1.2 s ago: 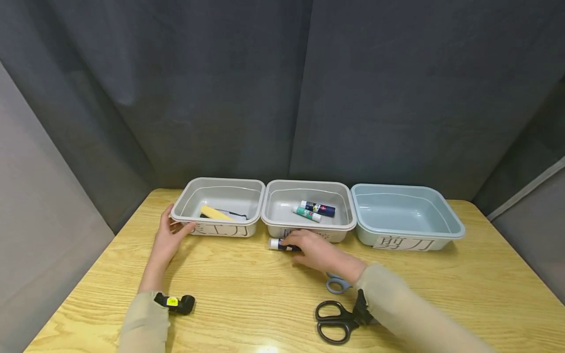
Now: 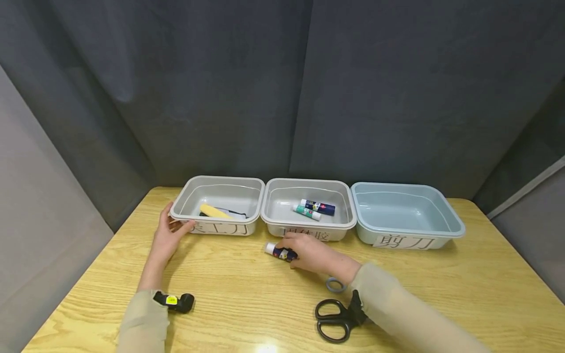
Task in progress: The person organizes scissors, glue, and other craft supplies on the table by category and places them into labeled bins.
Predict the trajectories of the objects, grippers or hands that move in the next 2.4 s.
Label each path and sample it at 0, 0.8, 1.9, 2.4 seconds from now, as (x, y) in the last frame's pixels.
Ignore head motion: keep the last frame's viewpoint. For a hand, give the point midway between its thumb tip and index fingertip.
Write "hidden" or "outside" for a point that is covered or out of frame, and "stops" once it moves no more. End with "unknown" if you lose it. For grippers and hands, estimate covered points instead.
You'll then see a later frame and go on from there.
dark blue glue stick with white end: (282, 252) (280, 254) (285, 231) (291, 217)
right hand: (291, 254) (292, 254) (297, 230) (301, 218)

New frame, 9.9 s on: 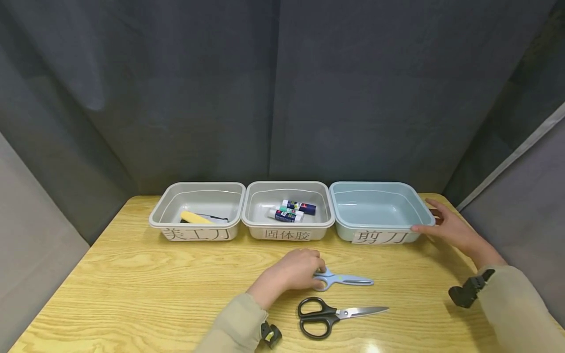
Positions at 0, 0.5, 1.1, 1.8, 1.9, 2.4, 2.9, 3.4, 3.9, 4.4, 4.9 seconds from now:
light blue scissors: (336, 278) (338, 279) (342, 277) (348, 276) (348, 275) (352, 262) (356, 239) (355, 228) (361, 222) (371, 213) (366, 212)
left hand: (331, 278) (327, 274) (333, 268) (344, 262) (345, 261) (347, 251) (349, 230) (349, 220) (355, 214) (364, 207) (361, 205)

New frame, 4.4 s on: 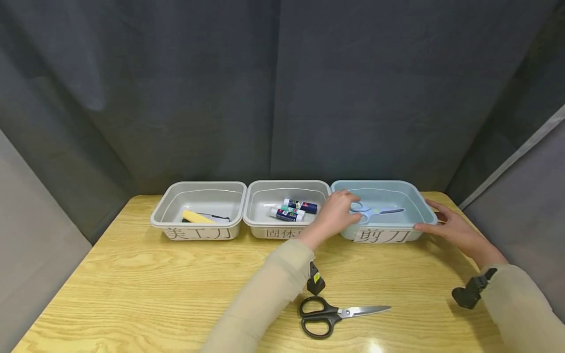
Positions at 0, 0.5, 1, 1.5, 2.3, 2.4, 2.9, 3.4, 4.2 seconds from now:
light blue scissors: (373, 212) (368, 211) (363, 212) (359, 217) (364, 221) stops
left hand: (365, 206) (362, 204) (357, 209) (354, 209) (359, 206) (360, 205) (364, 205) (364, 213) (362, 238)

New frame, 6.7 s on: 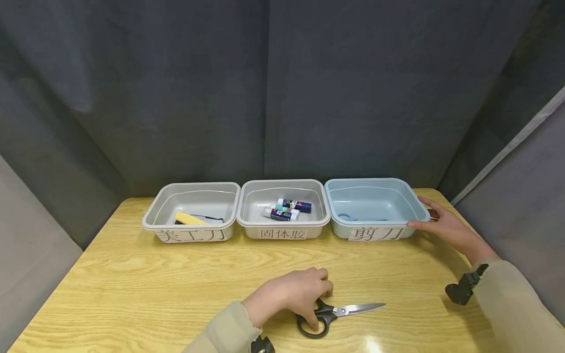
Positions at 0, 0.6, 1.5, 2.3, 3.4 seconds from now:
black-handled scissors: (334, 312) (334, 309) (337, 303) (333, 273) (340, 218)
left hand: (330, 310) (327, 307) (332, 304) (328, 276) (337, 220)

